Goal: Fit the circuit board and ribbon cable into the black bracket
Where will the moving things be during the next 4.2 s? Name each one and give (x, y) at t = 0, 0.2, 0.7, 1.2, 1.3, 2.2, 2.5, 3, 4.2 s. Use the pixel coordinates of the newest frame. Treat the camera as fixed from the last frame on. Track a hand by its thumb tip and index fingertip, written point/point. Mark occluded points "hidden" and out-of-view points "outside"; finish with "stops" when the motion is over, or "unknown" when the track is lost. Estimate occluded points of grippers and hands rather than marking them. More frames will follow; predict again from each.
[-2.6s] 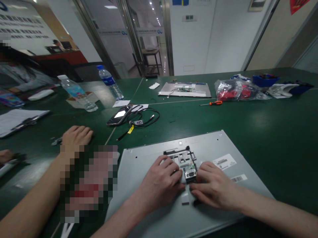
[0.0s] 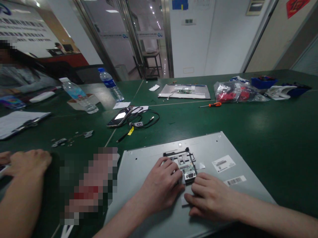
left hand: (183, 184)/(181, 181) (183, 184)/(181, 181) (183, 184)/(181, 181) (183, 186)/(182, 180) (183, 185)/(182, 180) (184, 186)/(181, 179) (184, 186)/(181, 179) (184, 182)/(181, 178) (179, 171)/(179, 173)

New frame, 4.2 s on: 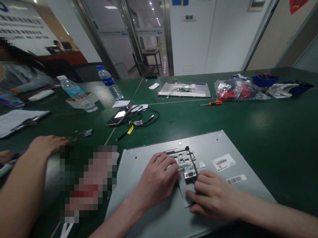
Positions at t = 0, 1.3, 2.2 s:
left hand: (178, 170)/(179, 171) (183, 177)/(183, 175) (184, 182)/(185, 176)

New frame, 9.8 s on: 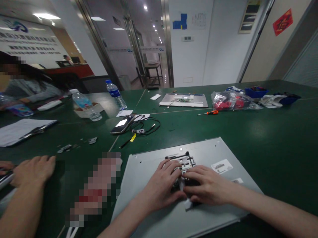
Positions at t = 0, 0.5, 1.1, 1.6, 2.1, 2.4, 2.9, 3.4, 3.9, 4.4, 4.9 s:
left hand: (186, 196)/(185, 178) (182, 189)/(185, 177) (182, 186)/(186, 178) (182, 185)/(188, 177) (182, 189)/(189, 175) (183, 189)/(189, 173) (187, 189)/(187, 174) (185, 187)/(187, 175) (184, 184)/(189, 173) (186, 186)/(187, 175) (186, 188)/(188, 176)
right hand: (190, 199)/(185, 193) (192, 200)/(182, 194) (193, 197)/(179, 189) (193, 194)/(182, 188) (192, 195)/(186, 193) (193, 194)/(185, 189) (192, 196)/(185, 191) (192, 197)/(186, 192) (192, 195)/(185, 187) stops

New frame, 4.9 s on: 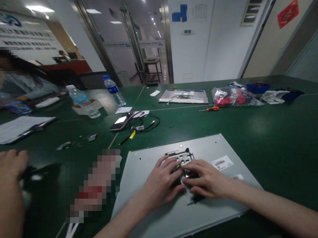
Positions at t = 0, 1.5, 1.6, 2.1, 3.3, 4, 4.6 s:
left hand: (185, 185)/(187, 173) (184, 185)/(187, 171) (184, 185)/(186, 172) (182, 183)/(185, 173) (181, 178)/(185, 173) (180, 180)/(185, 173) (181, 181)/(185, 174)
right hand: (191, 190)/(183, 184) (190, 193)/(185, 186) (191, 192)/(186, 186) (191, 193)/(192, 189) (190, 195)/(190, 189) (190, 198)/(188, 188) (189, 201)/(187, 189)

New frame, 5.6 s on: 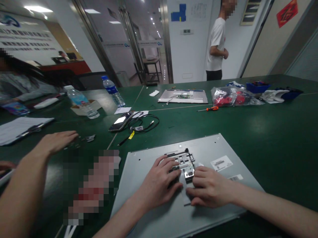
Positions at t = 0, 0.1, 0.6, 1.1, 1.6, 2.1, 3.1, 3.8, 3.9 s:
right hand: (189, 206)/(190, 194) (189, 206)/(191, 195) (190, 212)/(193, 197) (189, 206)/(186, 189) (188, 204)/(186, 188) (188, 204)/(187, 187) (188, 207)/(188, 191) (188, 205)/(183, 186) (188, 201)/(183, 184)

